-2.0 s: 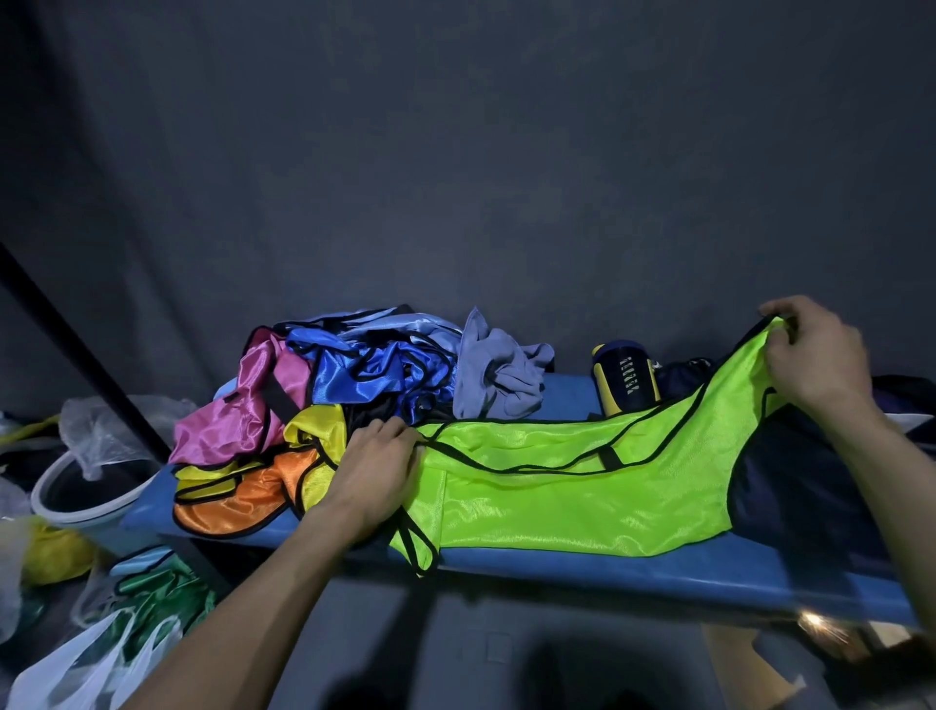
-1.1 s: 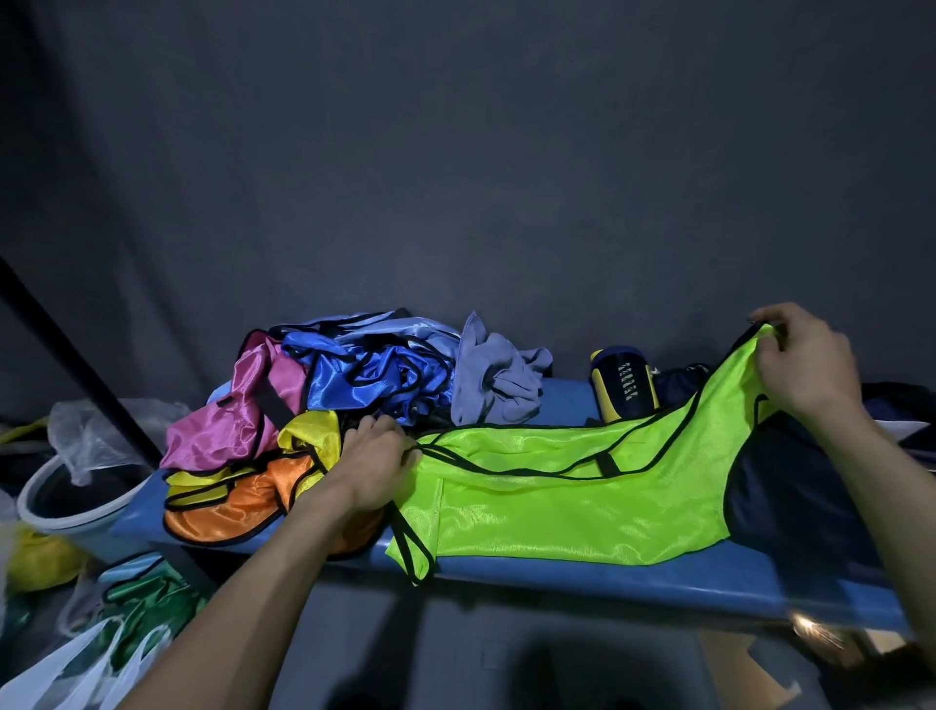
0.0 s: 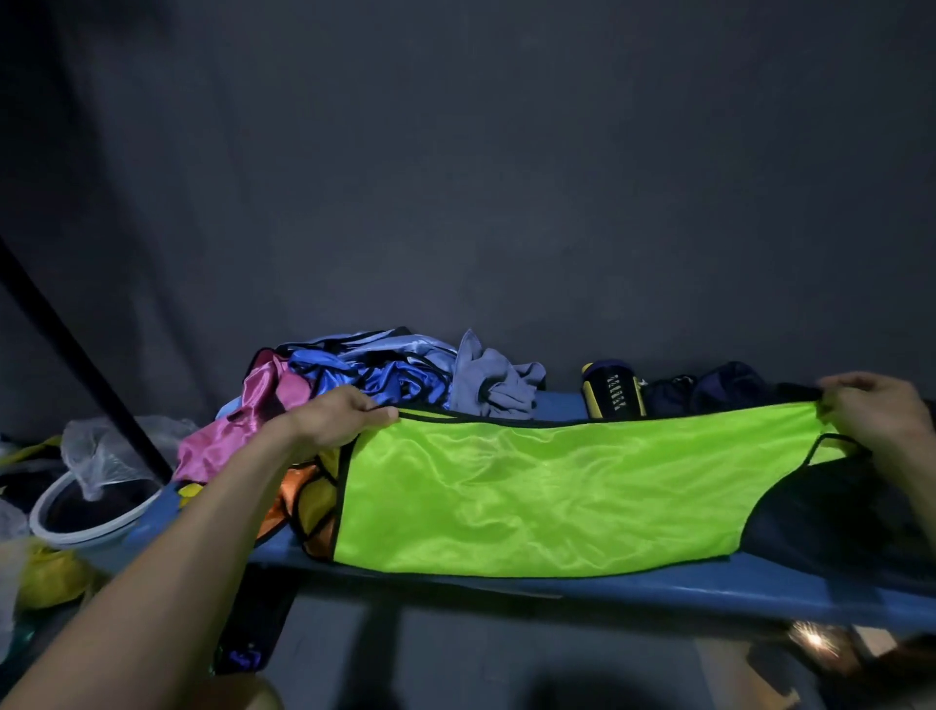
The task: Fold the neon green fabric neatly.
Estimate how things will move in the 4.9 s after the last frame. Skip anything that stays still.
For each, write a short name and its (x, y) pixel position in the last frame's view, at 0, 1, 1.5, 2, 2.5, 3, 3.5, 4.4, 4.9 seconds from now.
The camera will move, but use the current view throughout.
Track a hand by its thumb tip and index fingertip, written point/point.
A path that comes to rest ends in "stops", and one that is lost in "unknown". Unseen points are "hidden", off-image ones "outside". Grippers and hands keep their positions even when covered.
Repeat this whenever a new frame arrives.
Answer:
neon green fabric vest with black trim: (563, 493) (644, 522) (633, 506) (668, 516) (646, 531) (587, 511) (560, 529) (560, 535) (549, 528)
left hand: (401, 411)/(367, 437) (523, 517)/(520, 475) (565, 502)/(565, 463) (636, 531)/(645, 474) (615, 503)/(636, 485) (441, 474)/(459, 491) (479, 450)/(447, 478) (475, 435)/(465, 441) (479, 430)/(458, 423)
right hand: (835, 406)/(825, 384) (829, 300)/(817, 290) (825, 294)/(821, 278) (900, 332)/(908, 320) (684, 317)/(676, 296) (473, 432)/(476, 424) (591, 454)/(597, 455) (610, 462)/(629, 462) (616, 474)/(622, 451)

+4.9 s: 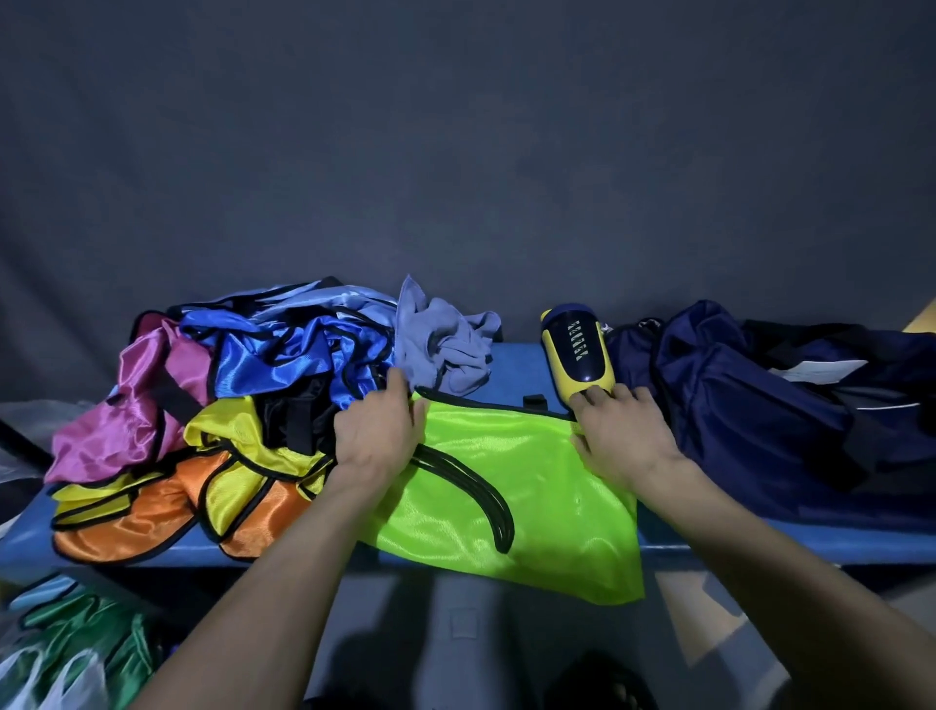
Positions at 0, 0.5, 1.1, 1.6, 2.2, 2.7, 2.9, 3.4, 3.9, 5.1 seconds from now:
neon green fabric vest with black trim: (505, 495) (519, 498) (493, 492) (472, 478) (468, 476) (469, 471) (478, 465) (499, 438) (482, 498) (504, 524)
left hand: (422, 393)/(396, 387) (488, 486)/(484, 425) (598, 617)/(604, 548) (521, 517)/(553, 480) (492, 508)/(532, 470) (468, 475)/(502, 454) (454, 462)/(485, 445) (468, 419)/(501, 411) (498, 554)/(548, 512) (467, 568)/(482, 572)
right hand: (576, 430)/(582, 404) (596, 487)/(580, 440) (622, 460)/(601, 433) (627, 455)/(612, 431) (604, 471)/(619, 474) (618, 447)/(614, 442) (623, 428)/(617, 410) (589, 431)/(591, 398) (628, 520)/(577, 443) (631, 516)/(625, 492)

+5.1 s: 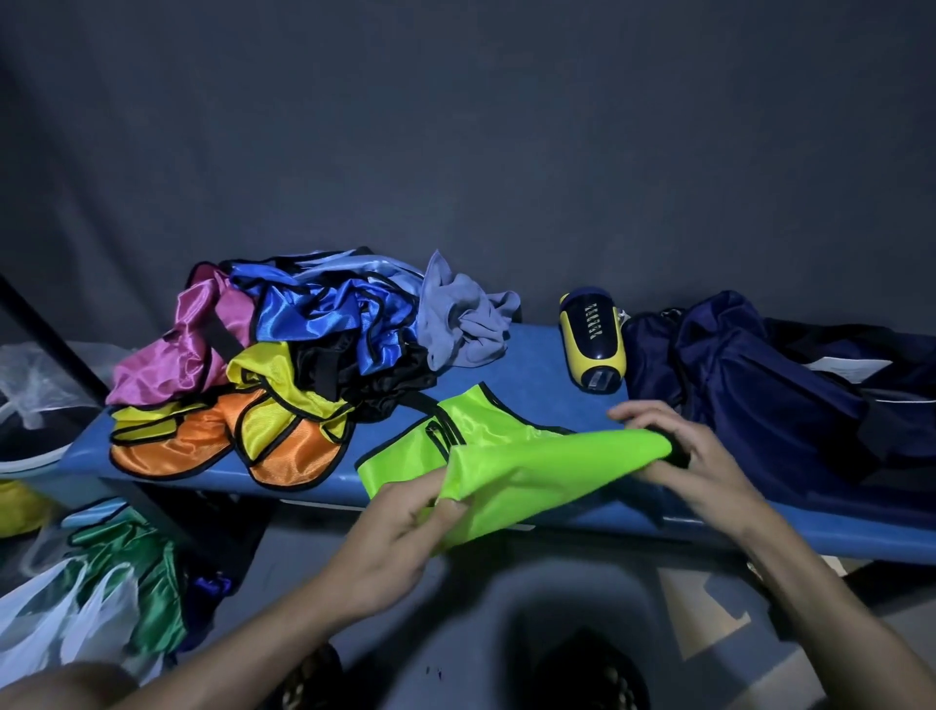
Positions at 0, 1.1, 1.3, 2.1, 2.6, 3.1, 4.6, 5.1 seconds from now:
neon green fabric vest with black trim: (505, 464) (457, 473) (458, 472) (433, 449) (433, 452) (432, 452) (415, 437) (419, 428)
left hand: (468, 487)/(481, 499) (412, 492)/(424, 492) (408, 494)/(418, 501) (369, 442)/(379, 448) (370, 440)/(382, 449) (373, 441)/(384, 445) (498, 543)/(483, 425) (460, 472)/(489, 427)
right hand: (625, 473)/(621, 450) (464, 384)/(515, 394) (488, 369)/(521, 398) (523, 445)/(545, 441) (520, 484)/(513, 449) (520, 473)/(512, 457) (519, 499)/(500, 452) (540, 496)/(541, 386)

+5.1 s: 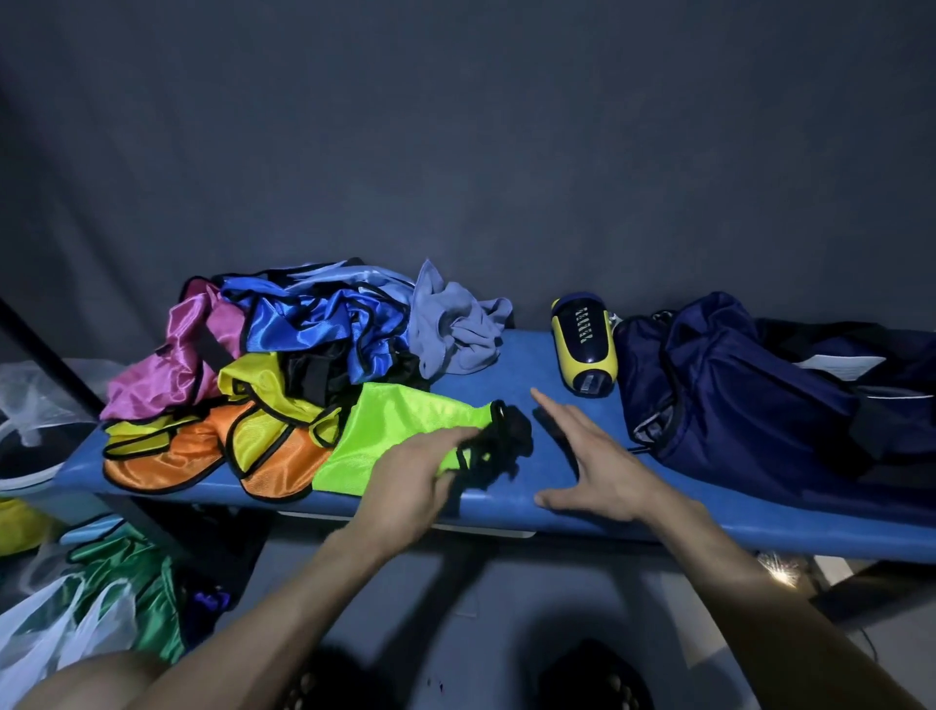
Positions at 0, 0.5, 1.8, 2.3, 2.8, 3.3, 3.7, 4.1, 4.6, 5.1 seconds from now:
neon green fabric vest with black trim: (409, 436) (498, 468) (491, 454) (491, 448) (490, 448) (494, 452) (494, 454) (489, 426) (484, 407) (491, 408)
left hand: (452, 480)/(479, 434) (470, 375)/(480, 375) (467, 365)/(458, 364) (461, 358)/(466, 361) (467, 363)/(455, 394) (455, 389)/(454, 375) (457, 396)/(451, 374) (452, 365)/(455, 346) (460, 355)/(451, 325) (493, 455)/(494, 444)
right hand: (532, 503)/(531, 392) (548, 422)/(522, 383) (508, 338)/(515, 344) (515, 349)/(510, 356) (512, 374)/(509, 390) (509, 393)/(516, 376) (507, 393)/(515, 368) (518, 368)/(526, 351) (522, 351)/(523, 340) (526, 360)/(532, 364)

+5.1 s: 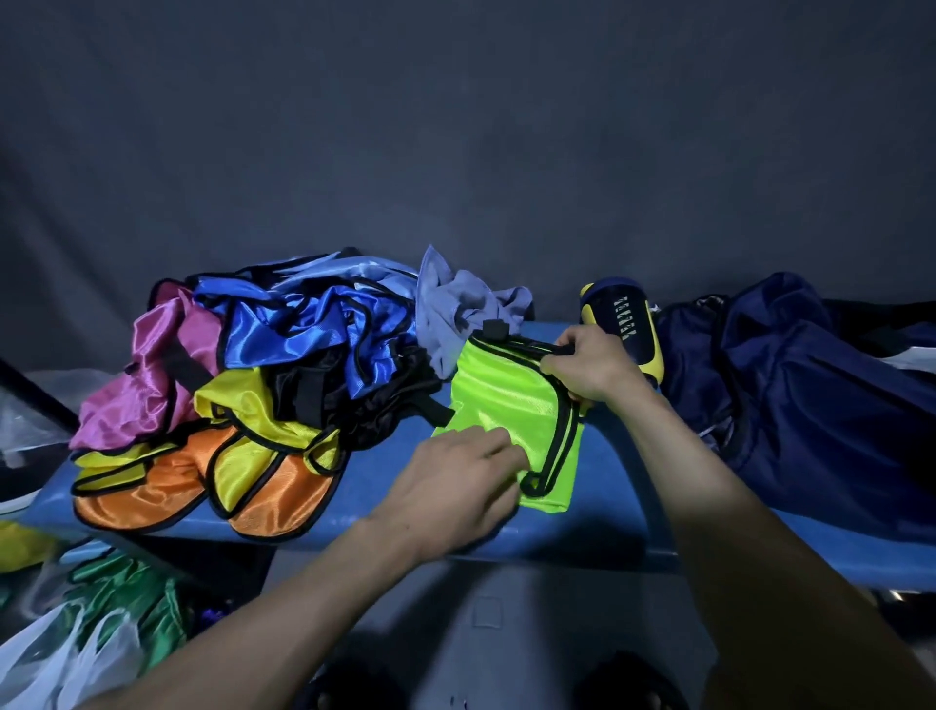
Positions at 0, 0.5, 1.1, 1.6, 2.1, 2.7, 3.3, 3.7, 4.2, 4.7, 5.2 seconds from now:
neon green fabric vest with black trim: (512, 422) (520, 432) (520, 430) (522, 429) (524, 446) (513, 458) (514, 464) (515, 458) (516, 460) (515, 466) (514, 468)
left hand: (517, 484)/(517, 469) (576, 507)/(567, 500) (553, 492)/(564, 433) (575, 485)/(568, 436) (548, 489)/(549, 439) (492, 541)/(518, 532) (490, 460)/(492, 419) (486, 442)/(486, 420) (455, 455)/(476, 444) (458, 472)/(474, 474) (484, 504)/(488, 487)
right hand: (551, 361)/(558, 365) (545, 366)/(554, 362) (534, 358)/(535, 349) (534, 364)/(532, 349) (542, 420)/(539, 396) (543, 450)/(542, 426) (538, 456)/(537, 423) (555, 459)/(538, 415) (558, 488)/(562, 430) (554, 489)/(557, 448) (564, 496)/(564, 479)

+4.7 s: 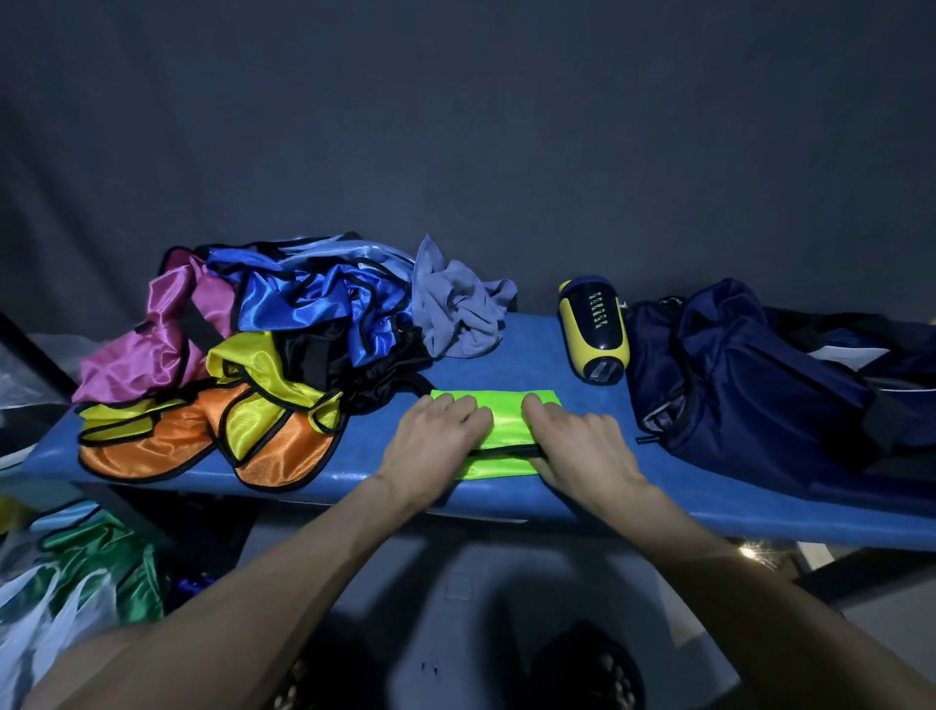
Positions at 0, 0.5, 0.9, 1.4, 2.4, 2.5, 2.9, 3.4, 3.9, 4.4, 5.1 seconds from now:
neon green fabric vest with black trim: (500, 432) (500, 432) (502, 432) (493, 424) (507, 400) (527, 383) (548, 357) (500, 295) (503, 312) (503, 309) (512, 312)
crumpled grey-blue cloth: (458, 303) (458, 303) (458, 303) (458, 303) (458, 303) (458, 303) (452, 291) (398, 281) stops
left hand: (449, 436)/(464, 437) (472, 463)/(477, 448) (487, 472)/(485, 465) (503, 456)/(498, 417) (488, 420)/(468, 396) (506, 377)/(493, 364) (493, 327)/(497, 311) (441, 321)/(437, 308) (458, 326)/(475, 280) (476, 333)/(493, 326) (446, 305)/(447, 289)
right hand: (534, 454)/(538, 416) (542, 458)/(543, 442) (518, 475)/(540, 471) (510, 425)/(504, 408) (535, 418)/(534, 392) (550, 399)/(552, 382) (579, 351)/(589, 364) (533, 283)/(525, 291) (542, 310)/(548, 312) (495, 323)/(502, 277) (484, 345)/(470, 319)

